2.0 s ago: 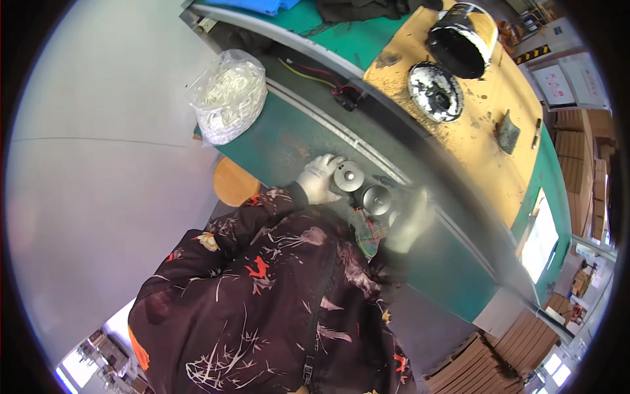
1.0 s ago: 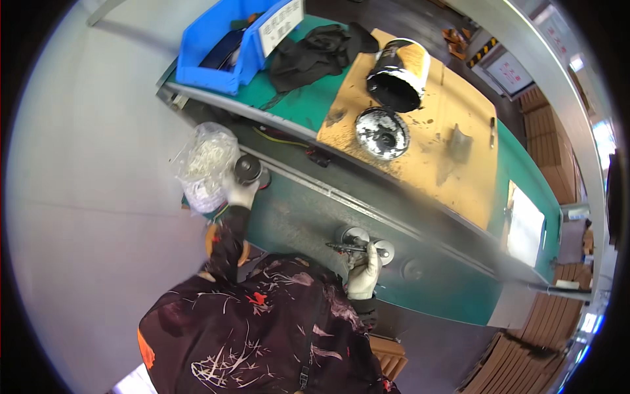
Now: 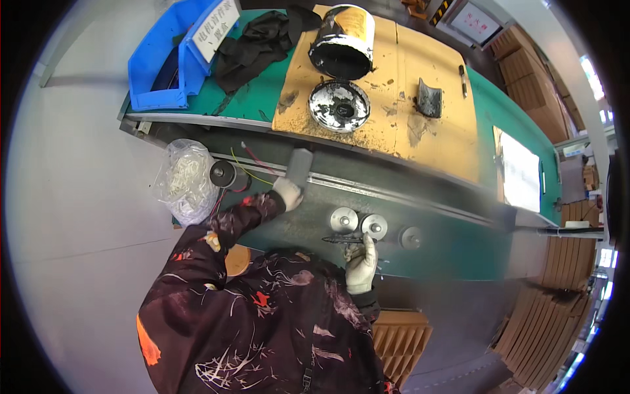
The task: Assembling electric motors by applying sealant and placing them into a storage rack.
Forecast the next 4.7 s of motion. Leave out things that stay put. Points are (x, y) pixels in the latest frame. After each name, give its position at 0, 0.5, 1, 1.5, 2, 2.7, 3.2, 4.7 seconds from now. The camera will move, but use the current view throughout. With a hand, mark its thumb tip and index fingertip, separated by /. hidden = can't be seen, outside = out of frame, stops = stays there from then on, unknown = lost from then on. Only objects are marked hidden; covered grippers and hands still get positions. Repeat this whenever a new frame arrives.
black sealant brush: (345, 239) (337, 236) (350, 178) (366, 97) (320, 181) (314, 184) (312, 184) (371, 97)
cylindrical electric motor with wires: (298, 168) (292, 214) (295, 205) (230, 210) stops
left hand: (299, 200)/(291, 196) (311, 204)/(299, 185) (304, 217)/(289, 188) (283, 236)/(279, 237) (262, 252)/(259, 255) (263, 255)/(260, 256) (260, 255)/(256, 256) (245, 235)/(227, 226)
right hand: (371, 237)/(358, 239) (363, 234)/(350, 233) (418, 162)/(414, 160) (358, 92)/(367, 95) (318, 175)/(325, 177) (312, 178)/(317, 179) (309, 180)/(316, 181) (371, 89)/(378, 91)

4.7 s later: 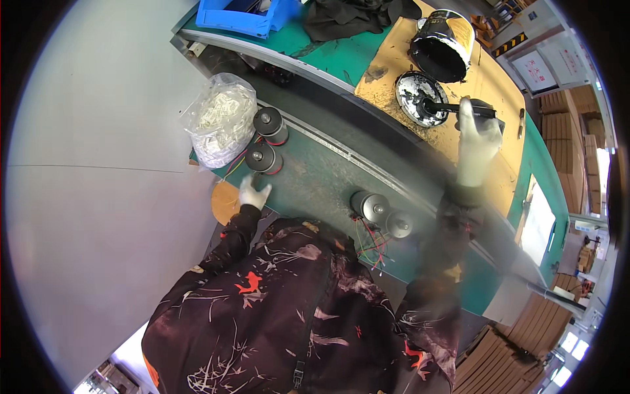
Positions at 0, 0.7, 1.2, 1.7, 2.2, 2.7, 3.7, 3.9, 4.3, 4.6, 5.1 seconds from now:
black sealant brush: (461, 108) (402, 202) (394, 201) (394, 201) (400, 203) (417, 177) (458, 106) (476, 173) (426, 221) stops
cylindrical electric motor with wires: (370, 206) (370, 206) (370, 206) (370, 206) (370, 206) (358, 194) (307, 145) stops
left hand: (268, 188)/(252, 173) (261, 219)/(254, 220) (265, 218)/(257, 218) (270, 214)/(263, 214) (334, 207)/(332, 184) (361, 208)/(361, 176) (290, 190)/(285, 178) (278, 192)/(267, 176) (273, 187)/(262, 173) (272, 190)/(262, 175) (266, 210)/(255, 198)
right hand: (465, 102)/(468, 106) (402, 195)/(403, 199) (393, 195)/(394, 198) (392, 195)/(394, 198) (399, 197)/(401, 200) (442, 232)/(437, 231) (457, 102)/(461, 104) (479, 163)/(483, 164) (433, 216)/(434, 220) stops

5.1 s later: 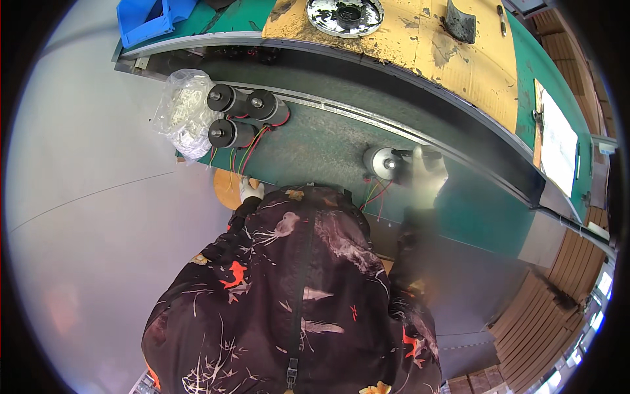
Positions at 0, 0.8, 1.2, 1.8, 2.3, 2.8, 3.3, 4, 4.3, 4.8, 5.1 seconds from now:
black sealant brush: (414, 154) outside (431, 35) (417, 179) (414, 178) (446, 191) hidden hidden hidden hidden hidden
cylindrical electric motor with wires: (384, 163) (384, 163) (384, 163) (384, 163) (384, 163) (385, 162) (294, 141) (268, 139) stops
left hand: (261, 184)/(248, 175) (277, 211)/(271, 213) (277, 211)/(271, 212) (273, 209)/(267, 209) (273, 196)/(268, 197) (389, 177)/(388, 145) (308, 149)/(284, 126) (308, 169)/(299, 165) (396, 194)/(400, 168) (356, 164)/(363, 141) (305, 199)/(304, 186)
right hand: (419, 147)/(423, 148) outside (427, 30)/(436, 31) (421, 173)/(424, 174) (418, 172)/(421, 173) (455, 185)/(450, 184) (442, 191)/(434, 189) (469, 215)/(459, 216) (478, 241)/(468, 239) (469, 241)/(461, 237) (468, 231)/(460, 226)

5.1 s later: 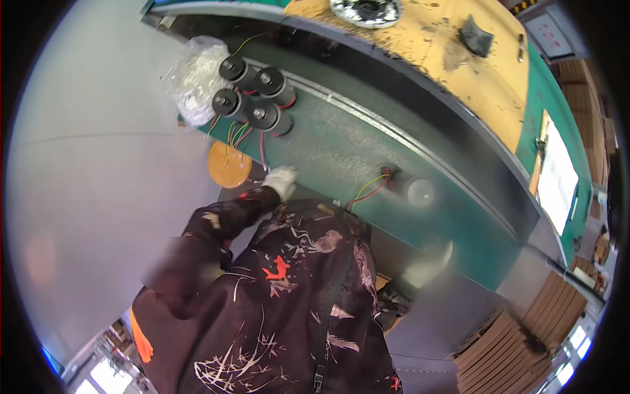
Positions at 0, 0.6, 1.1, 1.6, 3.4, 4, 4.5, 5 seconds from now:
black sealant brush: hidden hidden (430, 211) outside (362, 116) outside (363, 78) (364, 112)
cylindrical electric motor with wires: (413, 190) (415, 193) (338, 136) (322, 122) stops
left hand: (292, 187)/(294, 174) (413, 206)/(425, 173) (359, 149)/(349, 119) (308, 148)/(296, 126) unknown
right hand: (450, 248)/(443, 241) (459, 250)/(451, 245) (454, 219)/(445, 216) outside (362, 107)/(367, 110) outside (370, 65)/(379, 64) (364, 103)/(370, 106)

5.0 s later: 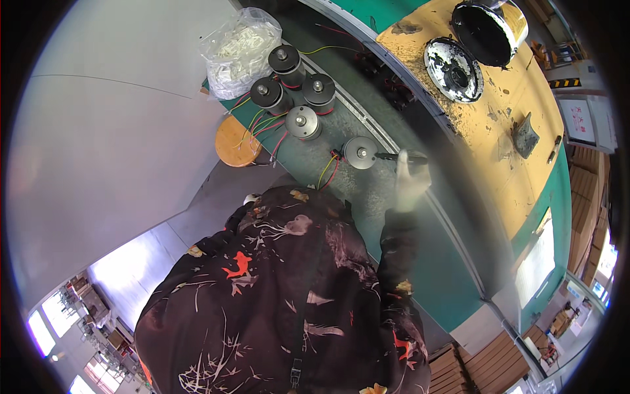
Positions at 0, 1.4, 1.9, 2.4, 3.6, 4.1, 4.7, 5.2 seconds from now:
black sealant brush: (401, 158) (521, 166) (518, 159) (523, 168) (526, 166) (525, 157) (491, 78) (425, 195)
cylindrical electric motor with wires: (359, 153) (363, 145) (350, 126) stops
cylindrical electric motor with wires: (399, 95) (399, 95) (399, 95) hidden (407, 182) (382, 189) stops
left hand: (265, 194)/(261, 196) (363, 164)/(371, 131) (357, 165)/(371, 159) (372, 171)/(379, 154) (397, 181)/(400, 154) (349, 186)/(360, 165) (309, 179)/(308, 175) (301, 175)/(298, 173)
right hand: (404, 150)/(407, 154) (538, 175)/(532, 166) (537, 172)/(530, 161) (540, 180)/(534, 168) (541, 176)/(535, 164) (541, 166)/(535, 155) (490, 69)/(494, 73) (431, 188)/(435, 190)

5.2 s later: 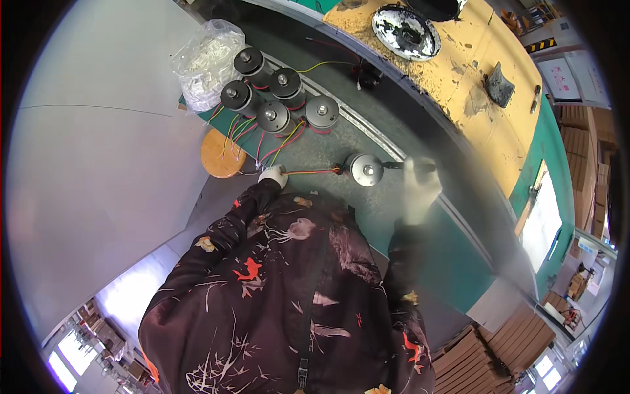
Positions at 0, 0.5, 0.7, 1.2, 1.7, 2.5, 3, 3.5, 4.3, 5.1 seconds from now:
black sealant brush: (407, 166) (387, 187) (385, 186) (386, 186) (458, 61) (411, 170) (403, 173) (398, 187) stops
left hand: (286, 175)/(283, 173) (285, 176)/(281, 174) (285, 177)/(282, 174) (284, 175)/(280, 172) (276, 179)/(270, 179) stops
right hand: (411, 158)/(416, 160) (387, 182)/(389, 182) (386, 180)/(389, 180) (384, 181)/(387, 181) (472, 60)/(474, 62) (416, 163)/(420, 164) (407, 168)/(410, 169) (402, 182)/(404, 183) (397, 184)/(400, 184) (396, 187)/(399, 186)

